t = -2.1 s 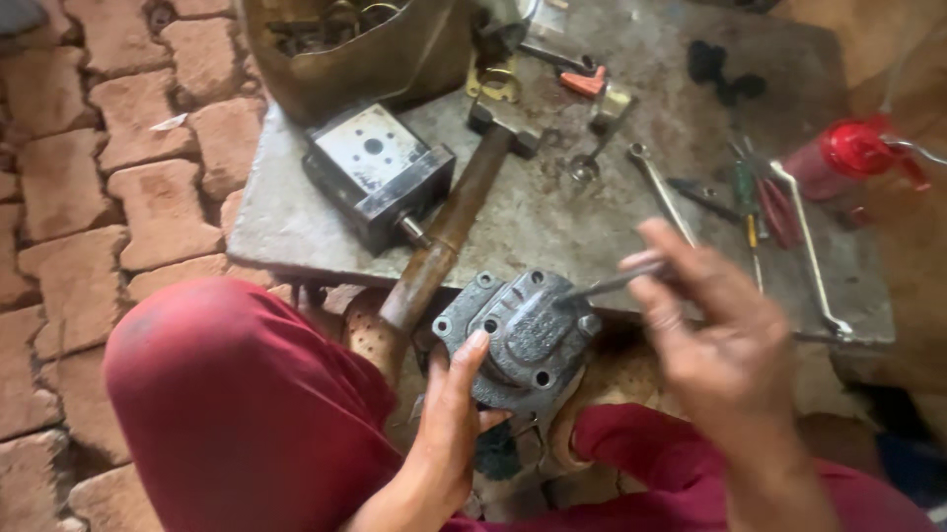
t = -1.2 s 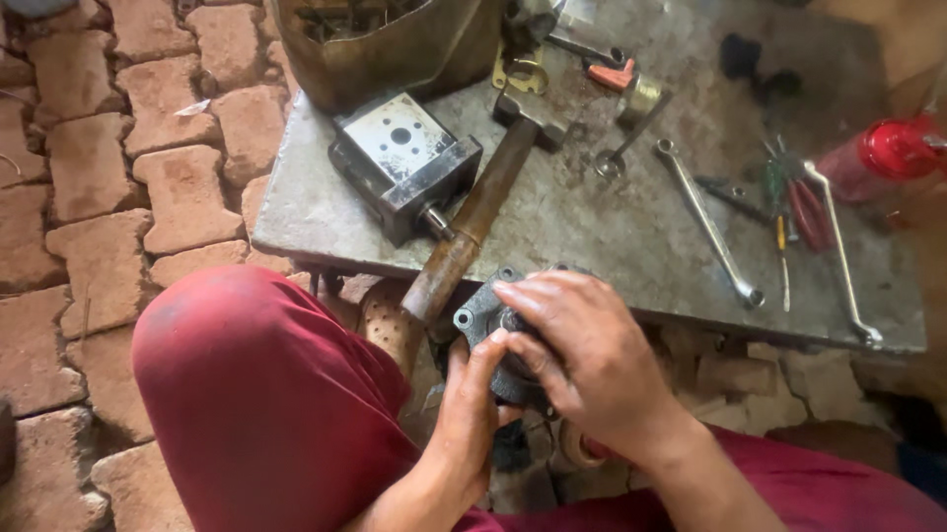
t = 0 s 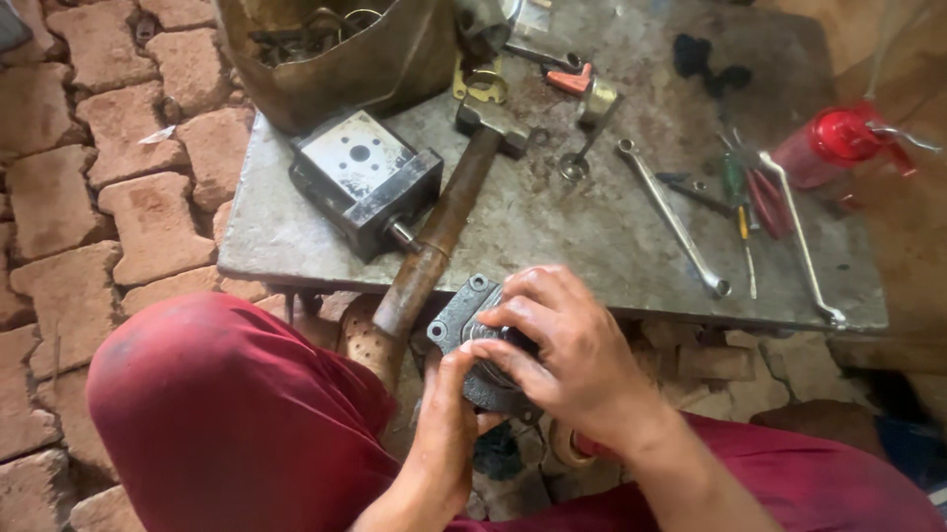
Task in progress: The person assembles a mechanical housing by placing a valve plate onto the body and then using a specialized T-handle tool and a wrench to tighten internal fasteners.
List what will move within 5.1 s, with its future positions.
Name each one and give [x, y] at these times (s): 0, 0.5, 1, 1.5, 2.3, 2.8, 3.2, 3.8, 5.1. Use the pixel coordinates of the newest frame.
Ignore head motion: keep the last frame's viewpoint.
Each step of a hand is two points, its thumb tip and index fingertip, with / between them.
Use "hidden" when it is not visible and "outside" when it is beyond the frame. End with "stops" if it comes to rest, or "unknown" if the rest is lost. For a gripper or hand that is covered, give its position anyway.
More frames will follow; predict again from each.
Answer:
grey metal pump housing: [479, 343] [479, 345] [482, 344] [479, 344] [480, 343] [479, 344] [481, 344] [483, 340] [513, 348]
right hand: [472, 351]/[491, 323] [475, 353]/[499, 318] [474, 354]/[477, 321] [472, 351]/[495, 325] [474, 362]/[481, 324] [471, 351]/[506, 321] [470, 354]/[492, 313] [474, 349]/[510, 321] [707, 231]/[722, 218]

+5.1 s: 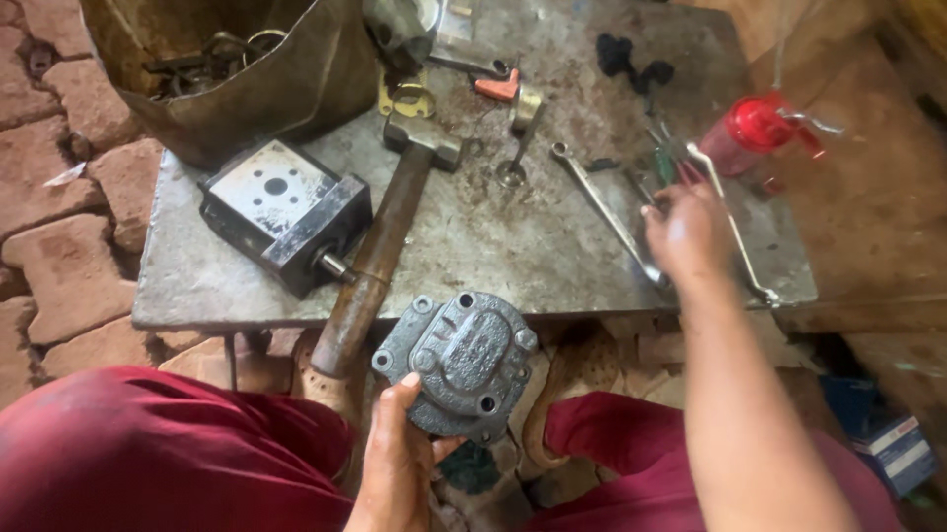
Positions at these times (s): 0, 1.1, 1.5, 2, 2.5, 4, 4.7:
long steel bolt: [647, 195] [538, 265] [462, 313] stops
right hand: [647, 218]/[660, 203] [469, 326]/[429, 277] [462, 322]/[455, 291] [458, 320]/[472, 303] [449, 329]/[453, 287] [451, 329]/[454, 292] [453, 330]/[469, 293]

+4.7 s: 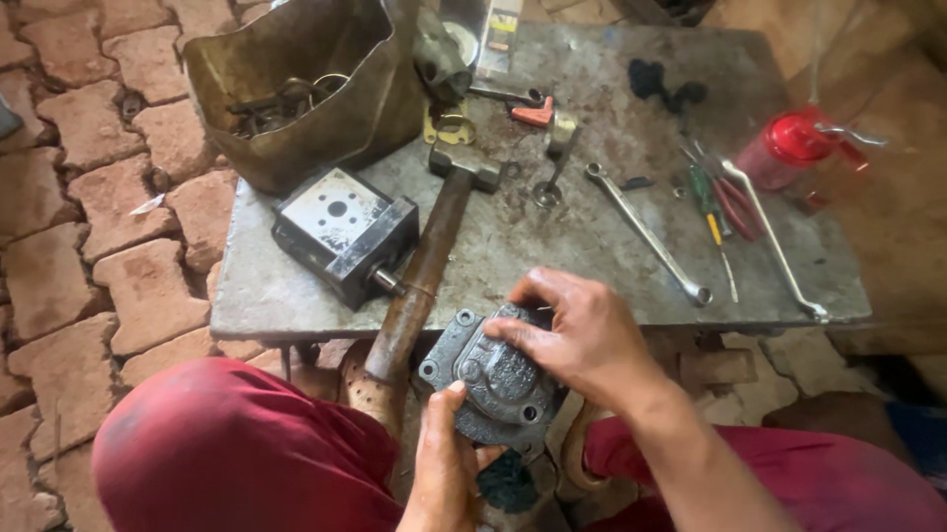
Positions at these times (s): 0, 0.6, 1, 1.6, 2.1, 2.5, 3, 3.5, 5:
long steel bolt: hidden hidden hidden hidden hidden hidden [720, 210] [739, 217] [523, 402]
right hand: [499, 328]/[513, 296] [502, 319]/[515, 302] [497, 321]/[532, 307] [494, 320]/[518, 302] [497, 320]/[514, 294] [587, 213]/[609, 204] [697, 225]/[711, 200] [755, 222]/[758, 209] [524, 427]/[518, 394]

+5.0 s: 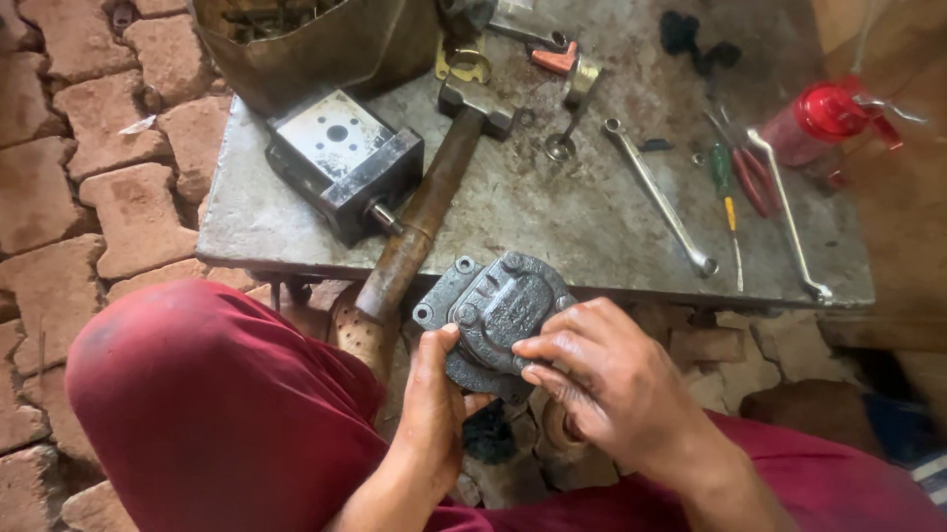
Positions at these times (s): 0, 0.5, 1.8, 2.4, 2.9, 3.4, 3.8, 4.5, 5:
grey metal pump housing: [497, 318] [499, 317] [502, 323] [502, 320] [501, 323] [497, 321] [497, 315] [535, 276] [568, 243]
left hand: [445, 328]/[473, 319] [445, 328]/[470, 321] [455, 329]/[476, 326] [454, 328]/[473, 324] [451, 334]/[478, 325] [453, 332]/[456, 316] [474, 325]/[453, 313] [549, 297]/[460, 247] [579, 200]/[556, 158]
right hand: [529, 384]/[525, 350] [519, 387]/[517, 349] [520, 392]/[551, 340] [521, 381]/[542, 357] [521, 383]/[540, 365] [526, 384]/[529, 356] [519, 383]/[549, 364] [579, 306]/[604, 326] [615, 237]/[584, 271]

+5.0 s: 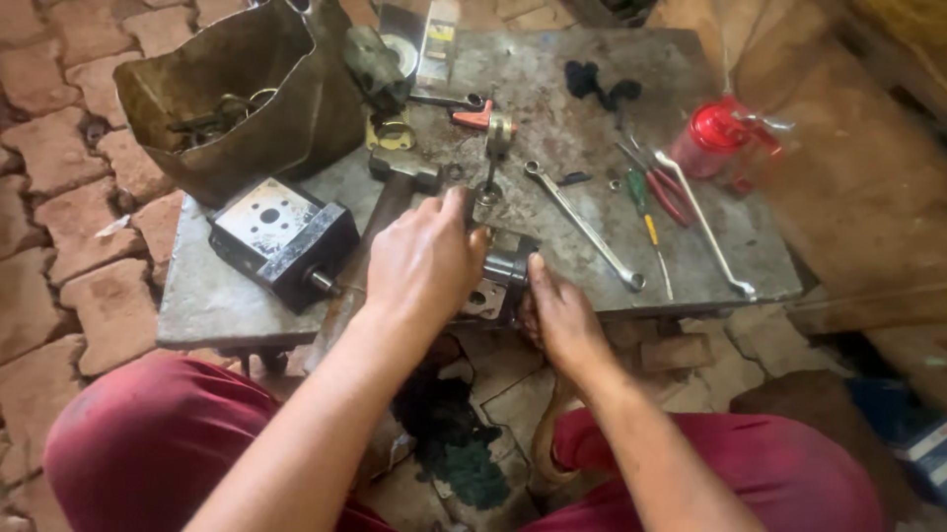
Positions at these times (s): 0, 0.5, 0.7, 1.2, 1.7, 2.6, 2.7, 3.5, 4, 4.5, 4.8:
steel ring wrench: [583, 225] [583, 225] [583, 225] [583, 225] [583, 225] [583, 225] [583, 225] [583, 225] [585, 243] [648, 267] [673, 264]
left hand: [485, 235]/[457, 201] [485, 233]/[463, 188] [484, 240]/[463, 199] [483, 237]/[460, 187] [483, 240]/[456, 186] [482, 241]/[454, 189] [480, 236]/[454, 187] [478, 235]/[454, 187] [504, 282]/[456, 188] [498, 306]/[466, 194] [537, 311]/[515, 206]
right hand: [540, 259]/[523, 295] [539, 262]/[547, 302] [534, 294]/[545, 274] [529, 279]/[540, 278] [535, 271]/[537, 319] [518, 283]/[539, 273] [517, 284]/[533, 277] [564, 257]/[572, 248] [609, 304]/[631, 282] [698, 261]/[722, 253] [751, 252]/[791, 248]

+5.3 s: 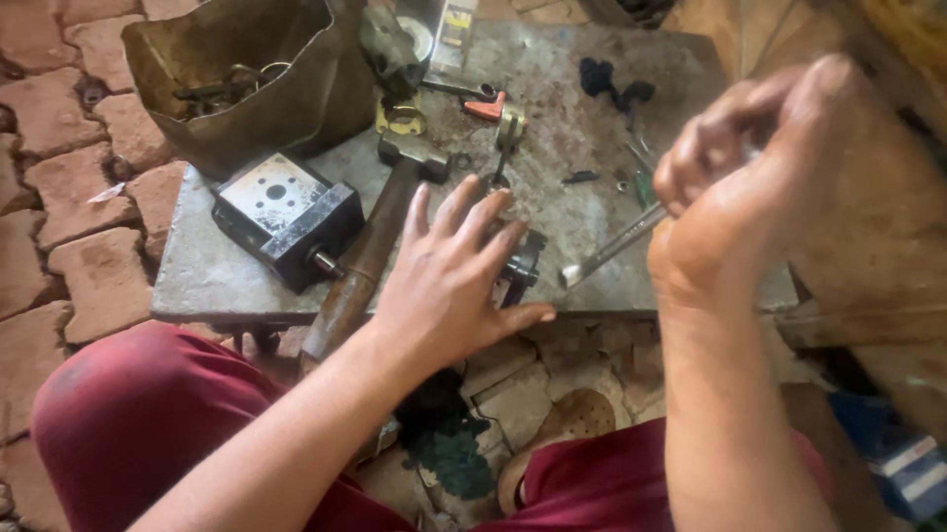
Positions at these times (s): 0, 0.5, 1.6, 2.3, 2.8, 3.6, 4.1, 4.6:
grey metal pump housing: [511, 259] [505, 252] [487, 248] [486, 240] [495, 245] [491, 244] [495, 238] [495, 234]
steel ring wrench: [644, 225] [591, 228] [646, 256] [552, 218] [563, 243] [597, 157] [619, 197] [629, 203]
left hand: [548, 317]/[516, 222] [549, 309]/[506, 235] [536, 309]/[507, 234] [535, 307]/[506, 240] [542, 301]/[510, 238] [546, 295]/[509, 235] [535, 288]/[515, 241] [534, 288]/[515, 238]
right hand: [832, 92]/[752, 126] [820, 225]/[742, 246] [574, 299]/[566, 284] [645, 207]/[709, 173] [592, 231]/[571, 238] [605, 185]/[581, 183] [603, 217]/[622, 188] [708, 264]/[718, 260]

